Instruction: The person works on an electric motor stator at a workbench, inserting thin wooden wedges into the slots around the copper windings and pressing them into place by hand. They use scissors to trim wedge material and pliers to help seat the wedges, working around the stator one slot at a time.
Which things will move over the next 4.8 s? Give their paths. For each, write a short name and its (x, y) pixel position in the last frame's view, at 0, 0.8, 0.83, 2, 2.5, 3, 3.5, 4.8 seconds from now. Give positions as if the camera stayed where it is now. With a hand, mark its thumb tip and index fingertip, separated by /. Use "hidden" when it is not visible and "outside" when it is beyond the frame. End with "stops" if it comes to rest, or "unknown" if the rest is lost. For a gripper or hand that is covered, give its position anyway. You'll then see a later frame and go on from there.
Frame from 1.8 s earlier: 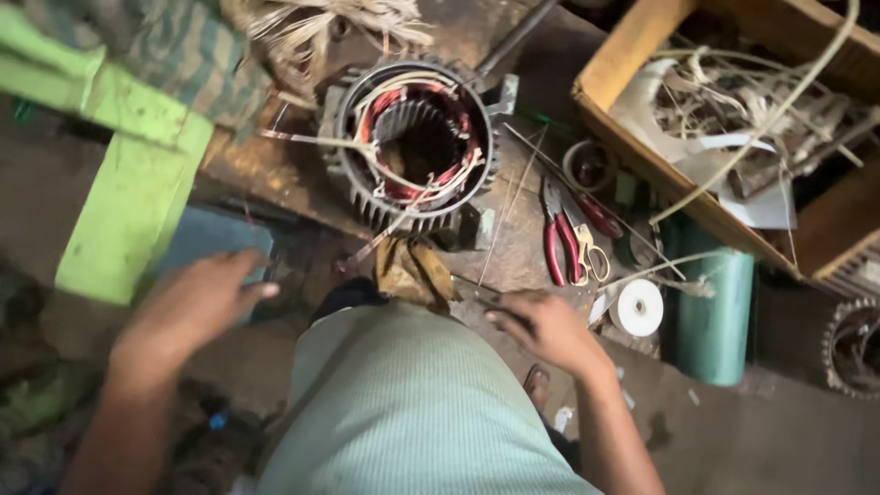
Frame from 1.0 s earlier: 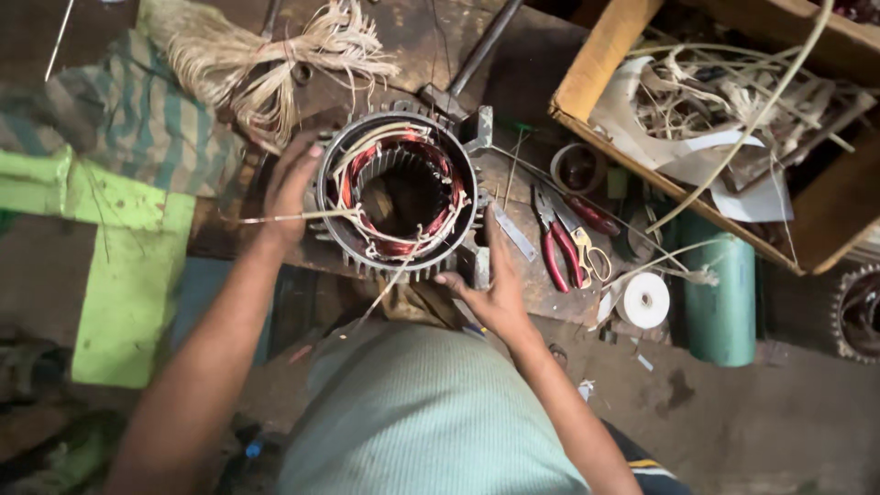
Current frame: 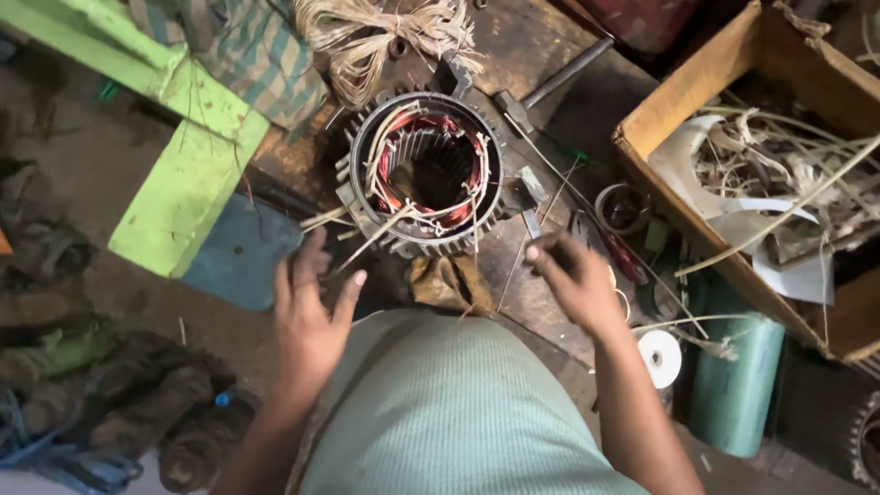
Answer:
left hand: (359, 272)/(319, 225) (470, 226)/(475, 209) (470, 227)/(476, 208) (480, 234)/(484, 225) (475, 233)/(481, 224) (483, 230)/(489, 219) stops
right hand: (526, 249)/(531, 247) (465, 258)/(459, 264) (468, 258)/(461, 264) (483, 254)/(493, 239) (492, 261)/(501, 245) (485, 264)/(500, 263) (494, 266)/(508, 254) (496, 259)/(482, 266)

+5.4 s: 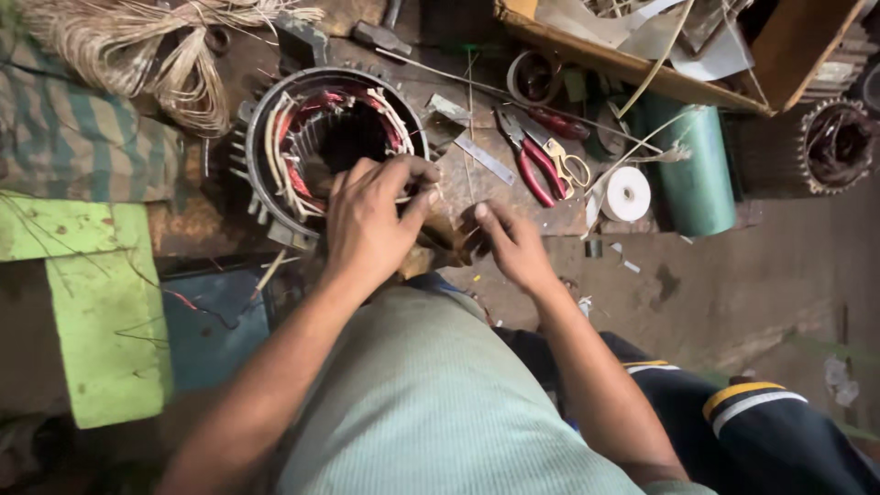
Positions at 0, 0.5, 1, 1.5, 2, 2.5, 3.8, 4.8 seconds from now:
red-handled pliers: (528, 155) (534, 146) (544, 193) (466, 231) (468, 233) (492, 235) (534, 234) (478, 262)
left hand: (431, 194)/(430, 174) (462, 221)/(449, 216) (432, 230)/(419, 232) (426, 239)/(421, 244) (425, 241)/(420, 237) (421, 236)/(418, 222) (79, 145)/(54, 133) (450, 185)/(416, 180)
right hand: (474, 215)/(467, 220) (530, 164)/(539, 142) (552, 223)/(545, 201) (502, 259)/(476, 226) (491, 251)/(486, 233) (511, 250)/(500, 235) (533, 256)/(538, 247) (474, 285)/(500, 280)

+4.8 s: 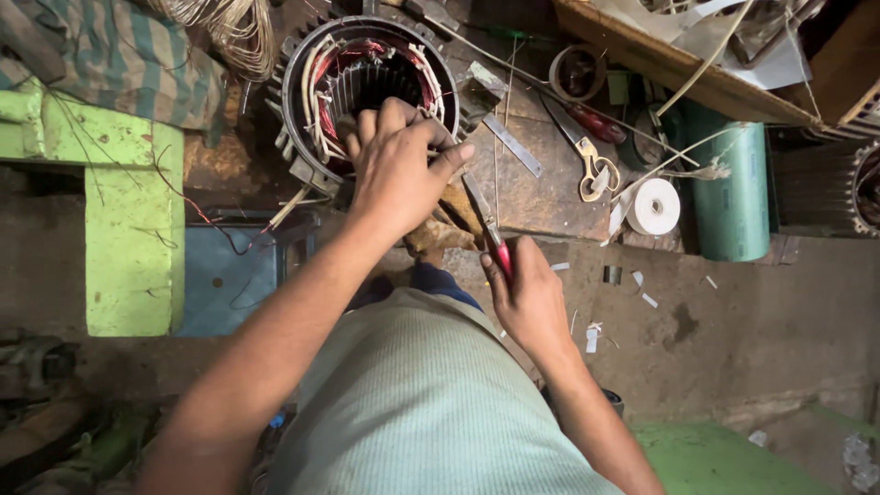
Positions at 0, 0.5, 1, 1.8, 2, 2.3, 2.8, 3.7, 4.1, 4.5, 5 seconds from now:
red-handled pliers: (492, 235) (492, 235) (499, 238) (497, 226) (494, 239) (536, 250) (524, 164) hidden hidden hidden hidden
left hand: (476, 152)/(444, 145) (481, 145)/(447, 141) (474, 137)/(447, 136) (472, 142)/(447, 138) (472, 145)/(449, 143) (459, 146)/(441, 144) (447, 179)/(458, 150) (439, 153)/(433, 134) (436, 153)/(430, 142) (442, 144)/(431, 132) (427, 172)/(419, 155)
right hand: (485, 261)/(512, 260) (483, 274)/(504, 233) (482, 270)/(504, 222) (486, 247)/(510, 241) (477, 258)/(503, 247) (525, 259)/(530, 257) (528, 179)/(538, 158) (465, 131)/(445, 131) (458, 129)/(447, 124) (452, 134)/(448, 118) (447, 149)/(437, 139)

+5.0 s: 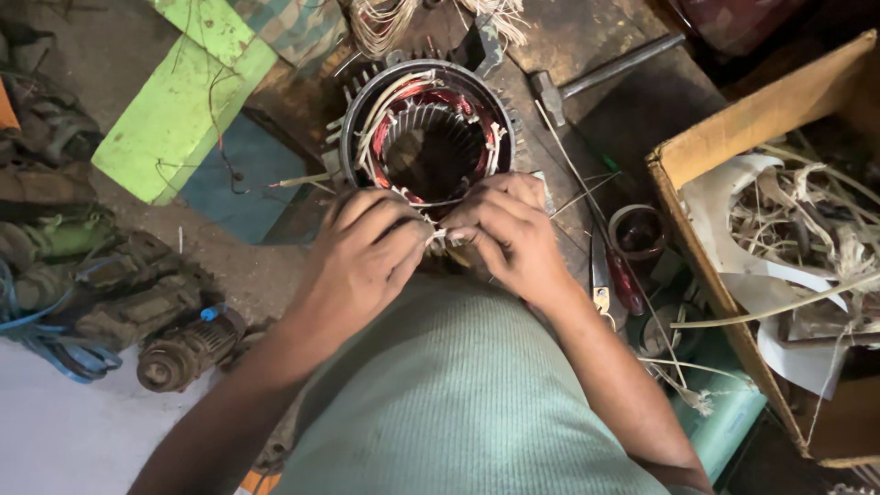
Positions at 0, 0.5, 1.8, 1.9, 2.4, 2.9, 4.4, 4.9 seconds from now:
left hand: (422, 247)/(424, 230) (422, 235)/(421, 210) (414, 210)/(413, 185) (406, 196)/(411, 174) (413, 226)/(428, 197) (454, 214)/(448, 194) (433, 215)/(426, 199) (465, 234)/(441, 199)
right hand: (459, 236)/(455, 222) (469, 235)/(473, 213) (492, 221)/(486, 202) (488, 202)/(477, 188) (513, 183)/(482, 173) (520, 182)/(480, 173) (488, 193)/(470, 184) (495, 206)/(476, 183)

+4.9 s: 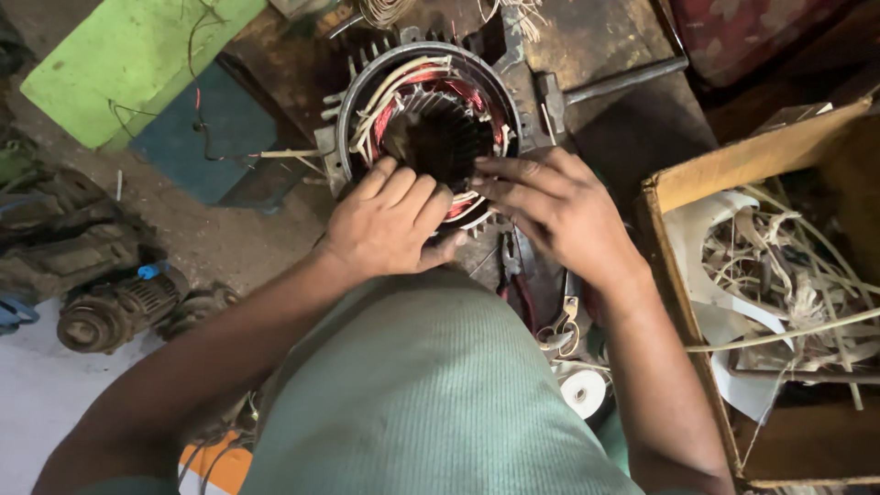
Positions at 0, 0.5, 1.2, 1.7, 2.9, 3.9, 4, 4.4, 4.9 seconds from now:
motor stator with copper windings: (428, 136) (429, 135) (453, 143) (475, 157) (475, 170) (477, 155) (475, 154) (477, 170) (476, 175)
left hand: (460, 235)/(440, 196) (459, 232)/(442, 182) (447, 238)/(445, 194) (437, 220)/(456, 184) (421, 222)/(427, 216) (478, 239)/(473, 203) (467, 241)/(468, 209) (485, 234)/(493, 177) (577, 84)/(561, 61)
right hand: (497, 212)/(481, 187) (548, 103)/(541, 65) (551, 64)/(547, 50) (499, 268)/(522, 259) (543, 444)/(536, 443) (599, 112)/(588, 110) (595, 127)/(585, 123) (569, 227)/(579, 213) (553, 194)/(562, 191)

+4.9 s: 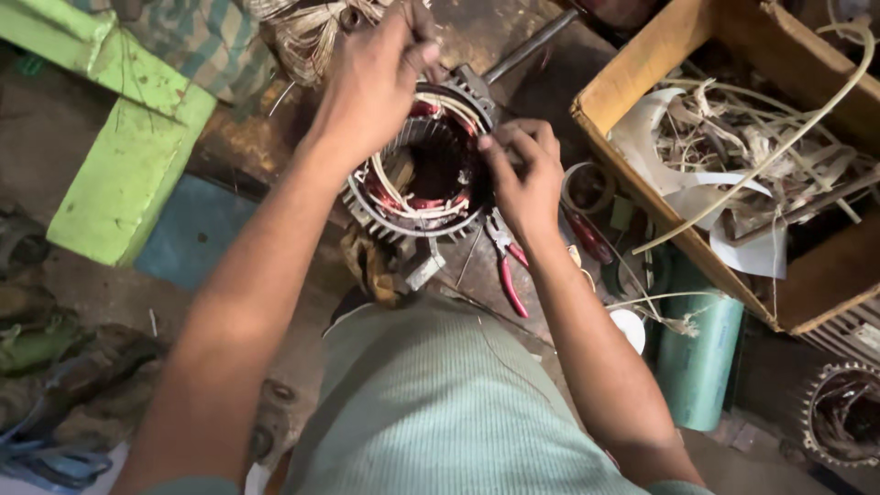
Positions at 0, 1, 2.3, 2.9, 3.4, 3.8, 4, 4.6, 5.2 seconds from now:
red-handled pliers: (509, 257) (509, 257) hidden (518, 256) (543, 262) (529, 248) stops
thin piece of copper wire: hidden hidden (477, 228) (425, 262) (418, 261) (420, 266) (429, 276) (441, 290) (481, 305)
left hand: (449, 39)/(433, 29) (418, 113)/(413, 105) (468, 230)/(464, 215) (417, 264)/(402, 252) (402, 258)/(396, 248) (405, 256)/(402, 254) (408, 260)/(406, 259) (431, 272)/(430, 258) (456, 314)/(471, 295)
right hand: (487, 145)/(497, 142) (801, 326)/(796, 326) (477, 241)/(486, 235) (489, 279)/(474, 259) (560, 201)/(560, 199) (500, 253)/(480, 239) (507, 225)/(508, 216) (498, 266)/(500, 250) (484, 317)/(497, 311)

